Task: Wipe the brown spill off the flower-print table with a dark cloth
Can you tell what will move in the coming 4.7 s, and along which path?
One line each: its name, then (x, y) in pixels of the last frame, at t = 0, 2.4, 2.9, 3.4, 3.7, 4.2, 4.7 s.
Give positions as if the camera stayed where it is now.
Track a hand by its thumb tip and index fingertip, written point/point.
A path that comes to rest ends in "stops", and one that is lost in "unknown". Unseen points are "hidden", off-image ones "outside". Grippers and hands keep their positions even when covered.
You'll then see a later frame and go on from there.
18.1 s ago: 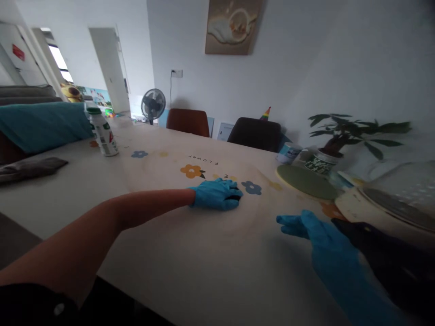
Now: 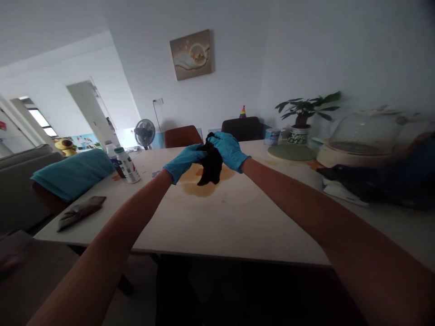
dark cleaning cloth: (211, 163) (248, 201) (258, 203) (243, 198) (244, 203) (180, 227) hidden
left hand: (210, 156)/(210, 153) (231, 177)/(237, 182) (257, 212)/(257, 189) (213, 172)/(221, 174) (161, 175)/(169, 171) (145, 165)/(152, 161) (139, 163)/(146, 154)
right hand: (208, 138)/(211, 144) (249, 186)/(238, 181) (242, 187)/(236, 179) (237, 192)/(234, 181) (232, 207)/(229, 193) (175, 237)/(162, 226) unknown

